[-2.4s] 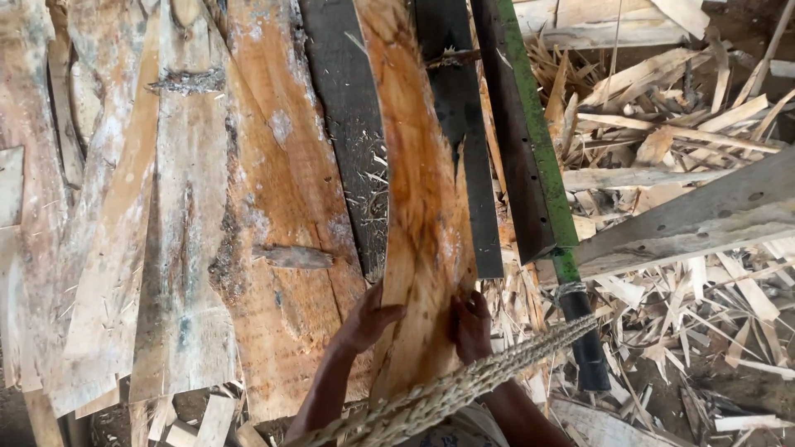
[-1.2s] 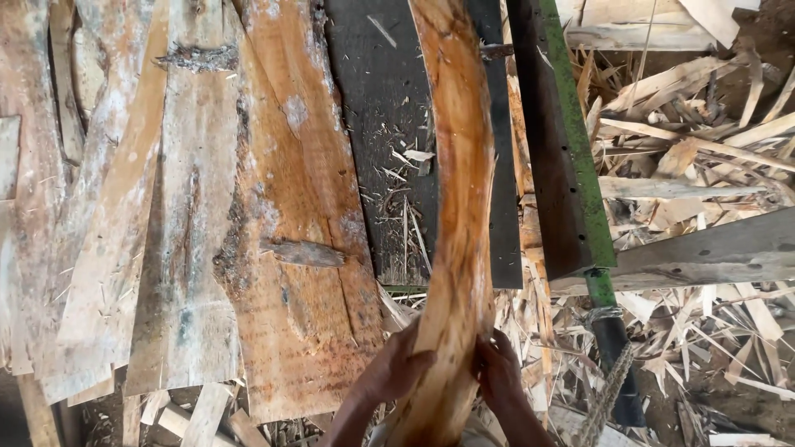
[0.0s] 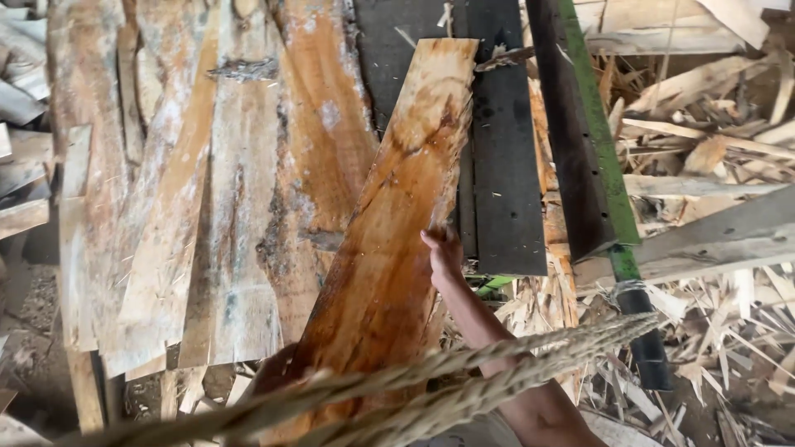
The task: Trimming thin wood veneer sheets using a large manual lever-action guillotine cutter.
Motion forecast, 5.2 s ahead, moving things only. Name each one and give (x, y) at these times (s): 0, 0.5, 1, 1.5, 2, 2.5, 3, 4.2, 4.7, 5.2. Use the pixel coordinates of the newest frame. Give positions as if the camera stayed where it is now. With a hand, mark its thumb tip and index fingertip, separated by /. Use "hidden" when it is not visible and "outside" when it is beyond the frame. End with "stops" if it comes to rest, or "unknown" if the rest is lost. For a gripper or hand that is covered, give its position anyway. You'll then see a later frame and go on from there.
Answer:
orange veneer sheet with dark streaks: (391, 242) (440, 249) (413, 209) (436, 201) (475, 194) (474, 190) (502, 184) (513, 172) (493, 158) (502, 166)
green guillotine lever blade: (581, 143) (581, 143) (581, 143) (581, 143) (581, 143) (581, 143) (581, 143) (579, 106) (539, 116) (542, 126)
right hand: (424, 233)/(432, 234) (491, 226)/(500, 224) (450, 161)/(488, 136) (486, 305)/(476, 294) (524, 336)/(534, 306) (537, 342)/(539, 315) (531, 352)/(538, 329) (642, 324)/(629, 294) (581, 320)/(590, 290) (590, 321)/(601, 305)

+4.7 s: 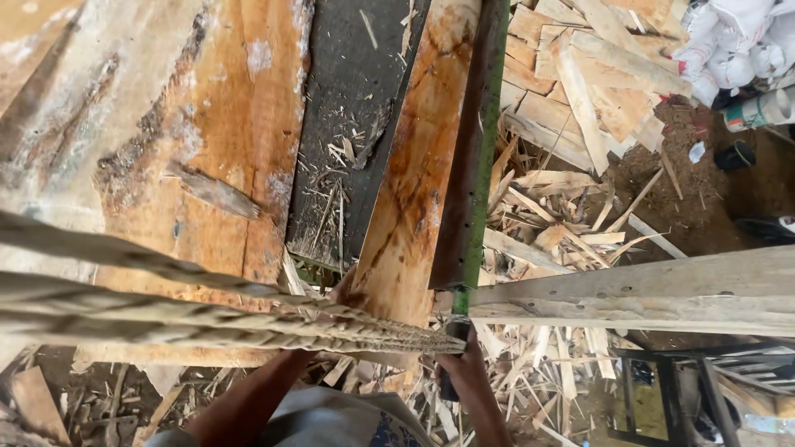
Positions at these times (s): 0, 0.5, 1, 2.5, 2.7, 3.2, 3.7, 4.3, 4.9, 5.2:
orange veneer sheet with dark streaks: (416, 180) (420, 191) (427, 165) (411, 163) (415, 162) (427, 163) (442, 172) (442, 172) (474, 175) (445, 140)
green guillotine lever blade: (475, 161) (474, 172) (492, 175) (470, 171) (472, 176) (483, 192) (483, 191) (501, 201) (485, 198) (485, 183)
left hand: (379, 332)/(376, 307) (375, 282)/(370, 253) (376, 264)/(366, 232) (363, 250)/(360, 219) (370, 233)/(365, 200) (382, 240)/(365, 206) (455, 301)/(462, 302) (542, 366)/(584, 377) (480, 287)/(476, 287) (430, 258)/(417, 258)
right hand: (434, 351)/(449, 327) (439, 354)/(452, 343) (452, 356)/(464, 337) (430, 353)/(441, 337) (430, 354)/(441, 345) (438, 363)/(453, 337) (437, 354)/(444, 349) (477, 382)/(475, 373) (441, 368)/(445, 365) (436, 369)/(439, 365)

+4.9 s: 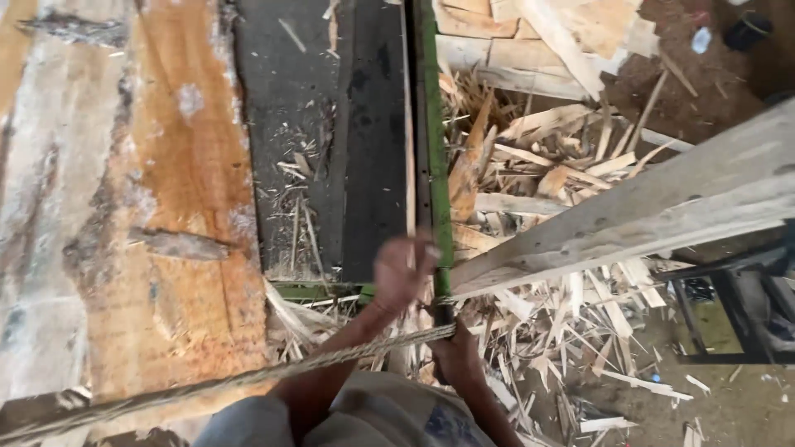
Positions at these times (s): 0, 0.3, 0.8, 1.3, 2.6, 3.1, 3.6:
orange veneer sheet with dark streaks: (409, 137) (386, 111) (389, 133) (391, 134) (406, 121) (406, 121) (405, 111)
green guillotine lever blade: (430, 155) (419, 142) (438, 142) (437, 142) (461, 129) (443, 151) (462, 122)
left hand: (434, 246)/(438, 246) (404, 232)/(395, 235) (354, 218)/(352, 201) (356, 211)/(350, 192) (533, 315)/(529, 307) (487, 344)/(461, 338) (400, 233)/(355, 204)
right hand: (431, 334)/(436, 330) (422, 336)/(427, 332) (440, 333)/(446, 319) (450, 332)/(456, 316) (460, 322)/(464, 317) (443, 360)/(444, 356) (449, 337)/(453, 334)

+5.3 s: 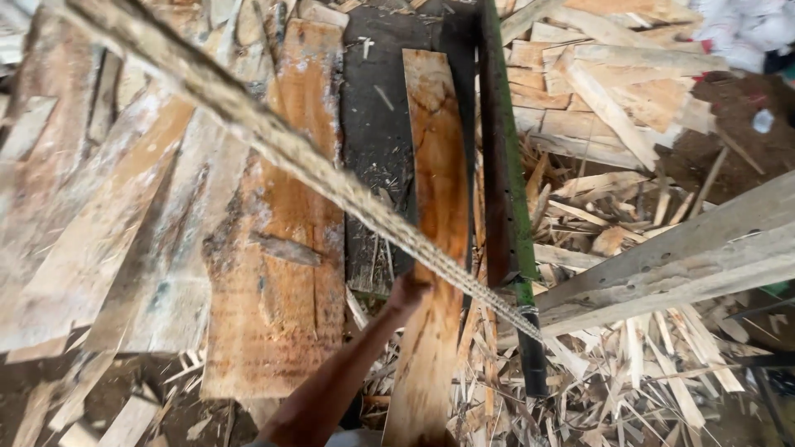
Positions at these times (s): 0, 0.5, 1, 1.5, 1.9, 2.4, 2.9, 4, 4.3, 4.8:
orange veneer sheet with dark streaks: (439, 223) (315, 195) outside hidden hidden hidden hidden hidden hidden hidden
narrow tapered orange veneer strip: (280, 205) (280, 205) (280, 205) (280, 205) (280, 205) (280, 205) (280, 205) (287, 184) (265, 187) (253, 214)
left hand: (432, 287)/(434, 277) (330, 319)/(330, 312) outside (156, 408)/(157, 398) (166, 420)/(178, 423) (240, 400)/(244, 406) (210, 341)/(209, 337) (209, 354)/(201, 332) (201, 351)/(193, 331) (228, 265)/(232, 257)

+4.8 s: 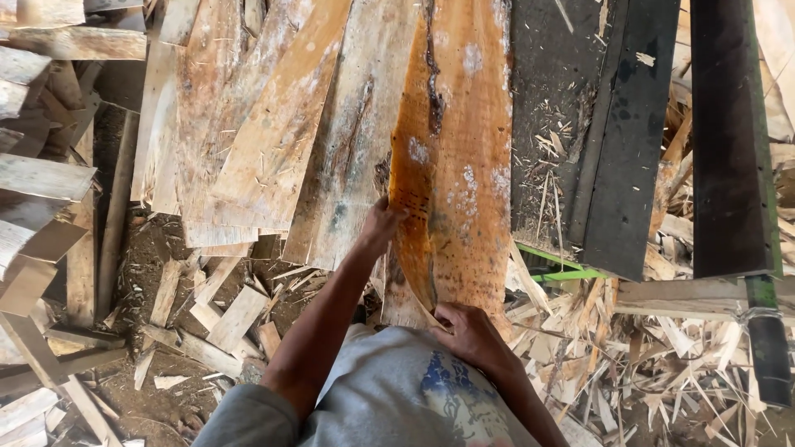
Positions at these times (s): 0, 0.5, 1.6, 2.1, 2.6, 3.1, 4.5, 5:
narrow tapered orange veneer strip: (412, 155) (450, 150) (478, 156) (493, 168) (480, 177) (469, 178) (604, 191) (694, 234)
left hand: (406, 210)/(402, 200) (433, 210)/(438, 204) (468, 184)/(468, 173) (492, 187)/(491, 178) (479, 193)/(472, 193) (472, 179)/(467, 164) (593, 214)/(610, 165) (635, 270)/(668, 246)
right hand: (433, 331)/(440, 326) (447, 320)/(469, 287) (487, 317)/(486, 314) (504, 319)/(509, 310) (534, 328)/(541, 321) (535, 339)/(541, 330) (572, 301)/(578, 291) (563, 302)/(565, 296)

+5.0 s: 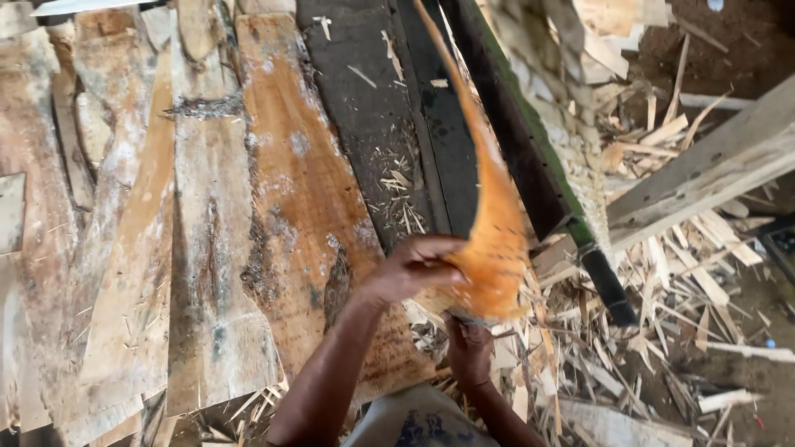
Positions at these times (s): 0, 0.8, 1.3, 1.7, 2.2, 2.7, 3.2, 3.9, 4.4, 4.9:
green guillotine lever blade: (515, 137) (515, 137) (515, 137) (515, 137) (515, 137) (515, 137) (515, 137) (613, 95) (548, 95) (533, 108)
narrow tapered orange veneer strip: (494, 217) (572, 108) hidden hidden hidden hidden hidden hidden hidden hidden
wide orange veneer sheet with white patches: (317, 217) (317, 217) (303, 226) (294, 229) (305, 219) (370, 199) (490, 188) (495, 188) (473, 170) (470, 170)
left hand: (457, 274)/(471, 241) (407, 292)/(391, 253) (299, 372)/(252, 366) (290, 383)/(267, 377) (321, 372)/(322, 368) (381, 380)/(392, 350) (458, 359)/(461, 352) (456, 325)/(466, 322) (469, 305)/(461, 294) (467, 303)/(456, 300)
right hand: (447, 318)/(448, 312) (559, 164)/(563, 170) (404, 342)/(411, 323) (401, 339)/(419, 313) (406, 329)/(419, 301) (457, 326)/(464, 294) (536, 316)/(527, 305) (609, 272)/(605, 264) (584, 267)/(590, 259) (561, 280)/(565, 257)

